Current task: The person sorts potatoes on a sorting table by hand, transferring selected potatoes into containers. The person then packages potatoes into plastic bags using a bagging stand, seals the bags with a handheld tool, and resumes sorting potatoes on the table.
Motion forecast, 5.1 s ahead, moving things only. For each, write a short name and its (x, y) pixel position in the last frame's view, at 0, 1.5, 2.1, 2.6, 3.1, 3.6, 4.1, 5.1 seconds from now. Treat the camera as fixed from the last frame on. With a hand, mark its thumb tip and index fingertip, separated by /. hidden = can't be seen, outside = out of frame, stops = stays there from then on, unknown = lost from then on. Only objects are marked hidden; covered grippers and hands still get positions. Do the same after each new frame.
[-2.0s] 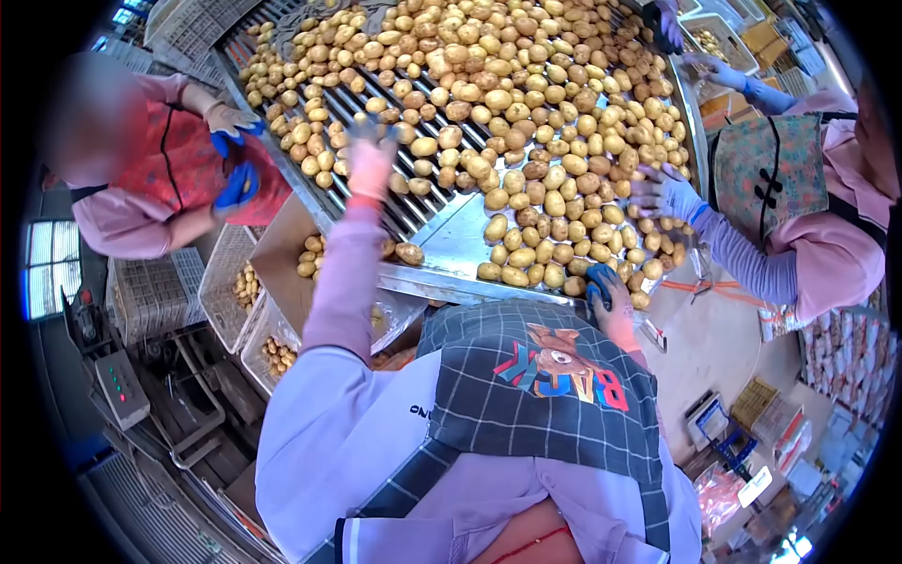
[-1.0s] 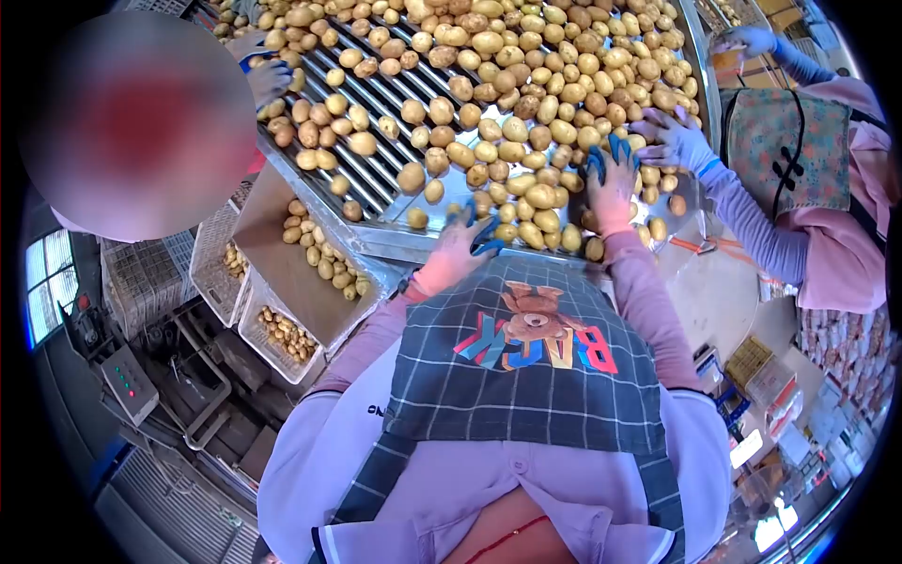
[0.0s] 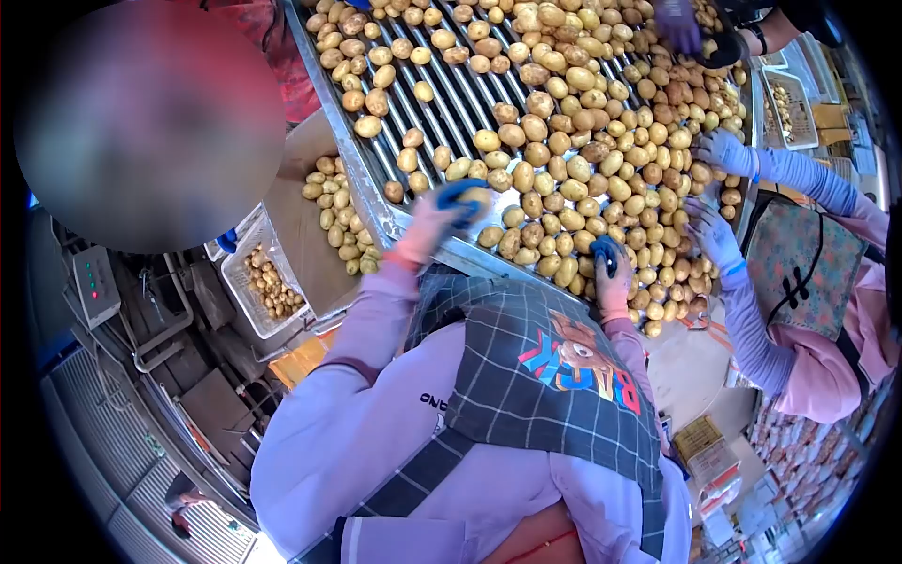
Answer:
left hand: (472, 205)/(475, 188) (487, 239)/(476, 196) (499, 91)/(483, 70) (459, 206)/(442, 164) (548, 36)/(531, 5) (515, 250)/(529, 232) (520, 261)/(516, 215) (395, 163)/(411, 170)
right hand: (599, 258)/(605, 243) (596, 206)/(598, 177) (623, 260)/(630, 234) (565, 277)/(565, 249) (615, 332)/(628, 311) (614, 190)/(632, 168) (539, 267)/(533, 243) (576, 259)/(579, 240)

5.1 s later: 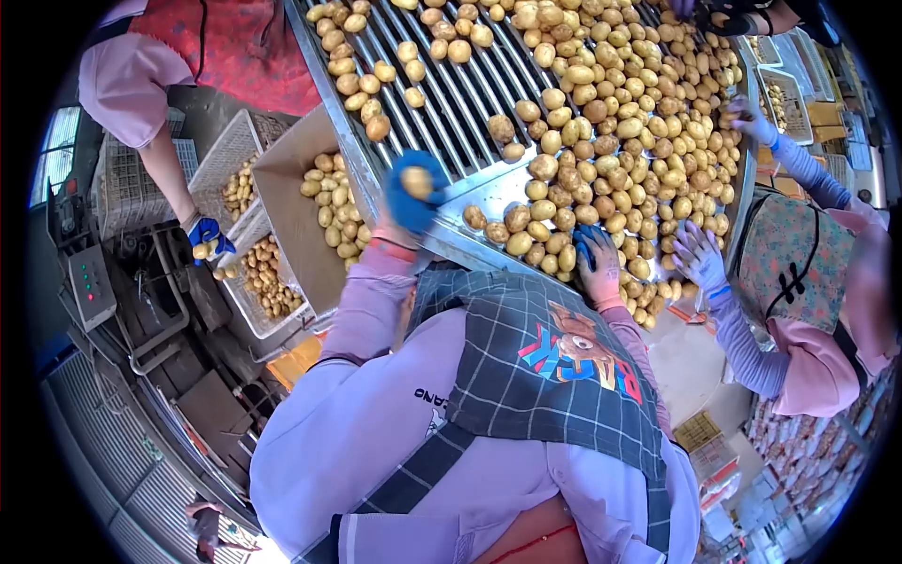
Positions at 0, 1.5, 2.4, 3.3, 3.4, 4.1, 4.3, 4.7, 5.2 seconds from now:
left hand: (400, 158)/(415, 165) outside (292, 169)/(321, 145) (537, 249)/(532, 209) (521, 214)/(516, 181) (588, 28)/(555, 4) (590, 101)/(571, 62) (528, 232)/(538, 205) (421, 130)/(425, 125)
right hand: (578, 254)/(581, 236) (584, 270)/(591, 245) (587, 258)/(594, 241) (615, 205)/(622, 184) (613, 217)/(618, 195) (597, 254)/(608, 229) (599, 245)/(608, 222) (582, 263)/(584, 238) (578, 268)/(585, 247)

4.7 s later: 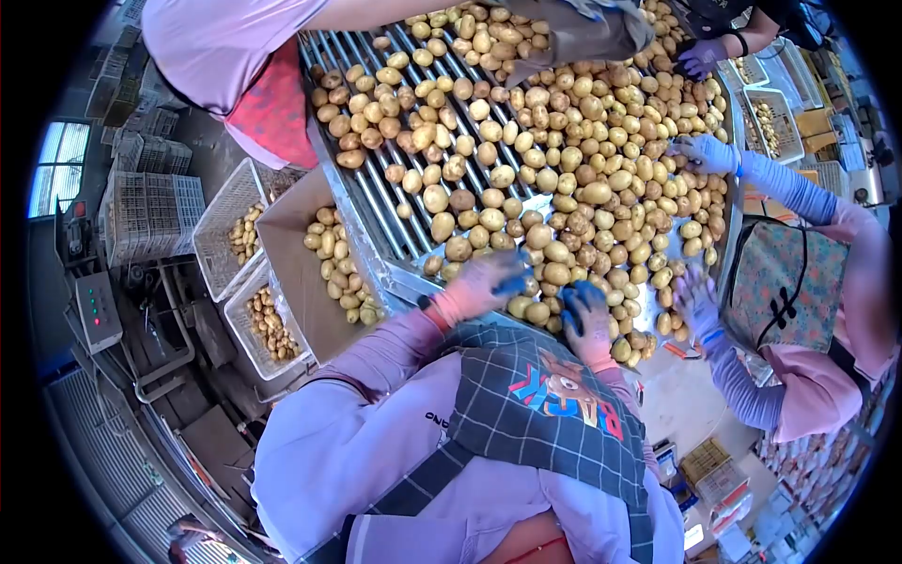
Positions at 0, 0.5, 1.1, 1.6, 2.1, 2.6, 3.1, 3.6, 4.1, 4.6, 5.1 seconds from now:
pair of potatoes: hidden (413, 216) (422, 237) hidden hidden hidden hidden hidden hidden hidden hidden
pair of potatoes: hidden hidden hidden hidden hidden hidden hidden hidden hidden (381, 280) (312, 291)
left hand: (514, 292)/(523, 265) (412, 197)/(416, 190) (395, 213)/(435, 210) (383, 193)/(371, 179) (343, 276)/(351, 254) (349, 406)/(349, 405) (321, 415)/(324, 419) (404, 231)/(400, 220) (455, 255)/(448, 233) (367, 271)/(396, 245) (316, 276)/(316, 267)
right hand: (568, 316)/(569, 293) (566, 320)/(572, 299) (566, 315)/(571, 295) (568, 314)/(573, 296) (606, 315)/(611, 296) (511, 231)/(509, 224) (438, 343)/(429, 309) (527, 328)/(529, 304) (578, 330)/(587, 313) (543, 288)/(542, 267) (538, 292)/(541, 273)

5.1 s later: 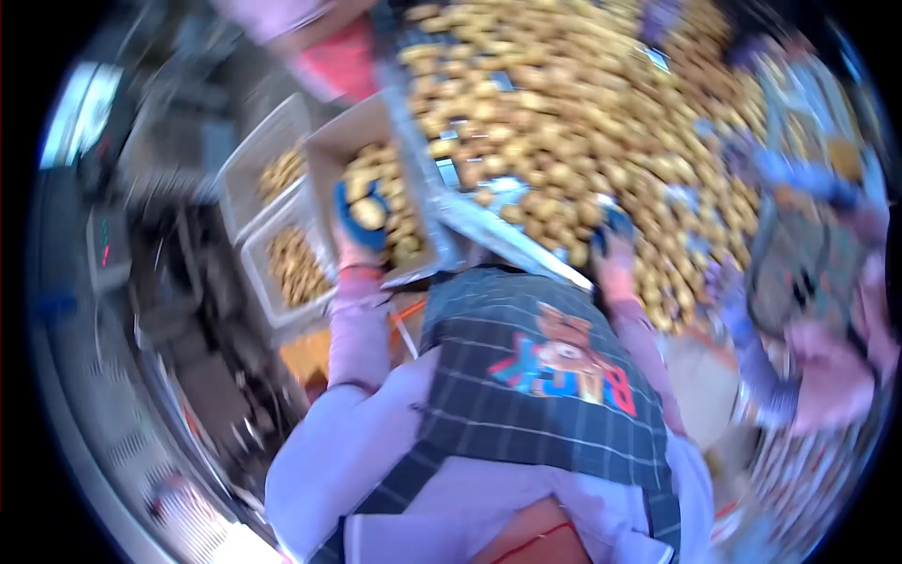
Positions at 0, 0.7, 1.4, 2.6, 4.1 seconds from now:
white printed paper label: hidden hidden (417, 494) (580, 457) (599, 317)
left hand: (373, 188)/(374, 180) (585, 261)/(606, 232) (598, 348)/(579, 318) (538, 472)/(528, 461) (561, 448)/(556, 444)
right hand: (593, 242)/(598, 224) (607, 304)/(619, 287) (625, 338)/(634, 317) (626, 424)/(620, 415) (635, 325)/(628, 328)

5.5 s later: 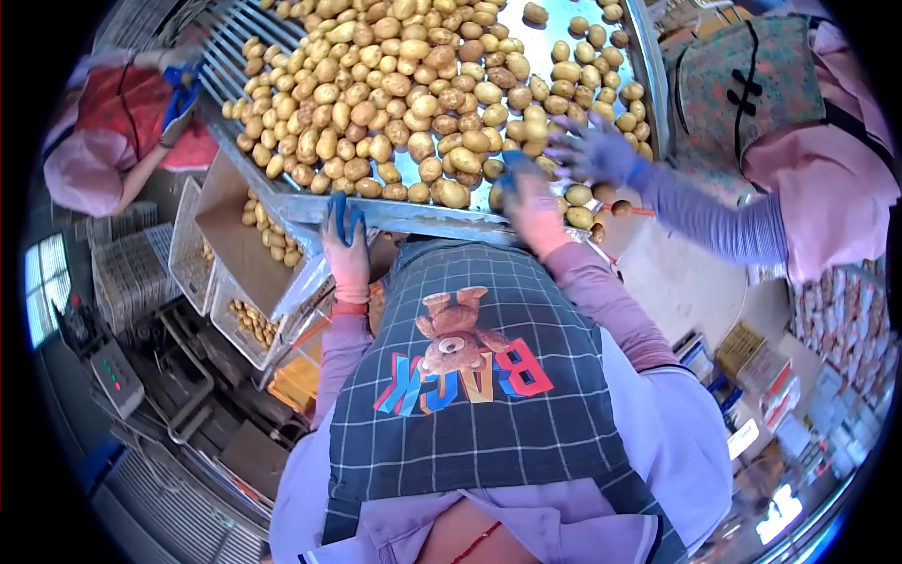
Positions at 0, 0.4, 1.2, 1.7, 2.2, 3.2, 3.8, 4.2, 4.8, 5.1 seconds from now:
potato: hidden hidden hidden hidden hidden hidden (212, 213) (226, 420) hidden hidden
left hand: (367, 220)/(346, 197) (450, 211)/(454, 179) (354, 179)/(350, 152) (358, 185)/(358, 165) (349, 155)/(340, 134) (379, 180)/(377, 159) (221, 213)/(205, 210) (220, 409)/(219, 417) (240, 192)/(210, 194) (378, 136)/(356, 108)
right hand: (497, 196)/(502, 167) (504, 193)/(515, 171) (525, 149)/(525, 126) (485, 149)/(483, 130) (487, 127)/(486, 106) (498, 161)/(488, 135) (486, 148)/(490, 121) (467, 111)/(471, 95) (456, 186)/(445, 159) (488, 216)/(488, 193)

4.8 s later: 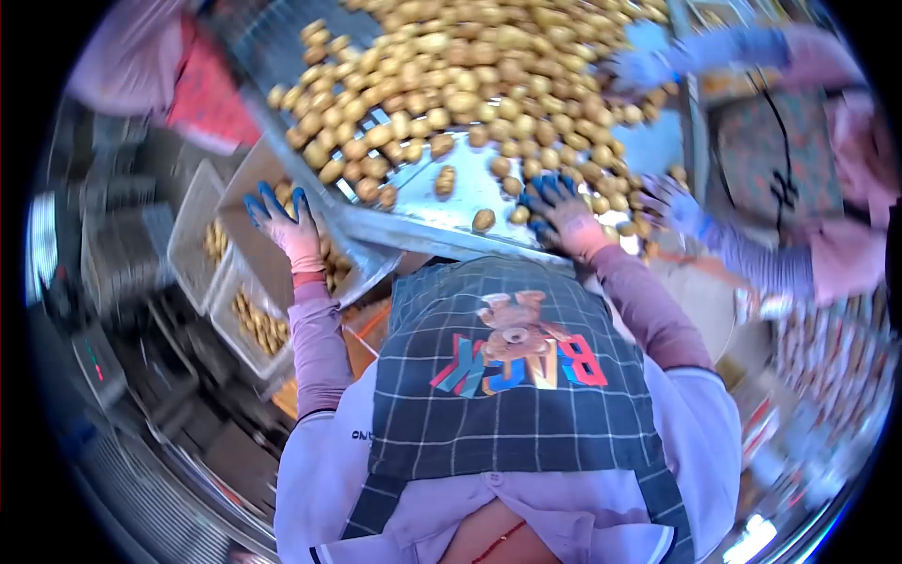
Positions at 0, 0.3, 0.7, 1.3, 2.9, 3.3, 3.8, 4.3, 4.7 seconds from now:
metal bagging stand with clear bag of potatoes: (655, 274) (655, 274) (655, 274) (655, 274) (646, 257) (644, 264) (659, 365) (642, 434) (631, 452)
left hand: (296, 195)/(257, 191) (462, 163)/(442, 129) (447, 77)/(434, 50) (479, 195)/(479, 165) (472, 343)/(456, 327) (578, 442)/(568, 431) (664, 424)/(651, 416) (649, 435)/(647, 433) (637, 460)/(639, 455)
right hand: (535, 227)/(527, 200) (559, 259)/(560, 238) (533, 256)/(529, 235) (595, 186)/(604, 170) (618, 292)/(622, 282) (619, 296)/(622, 285) (681, 391)/(681, 380) (676, 427)/(671, 424) (660, 432)/(650, 433)

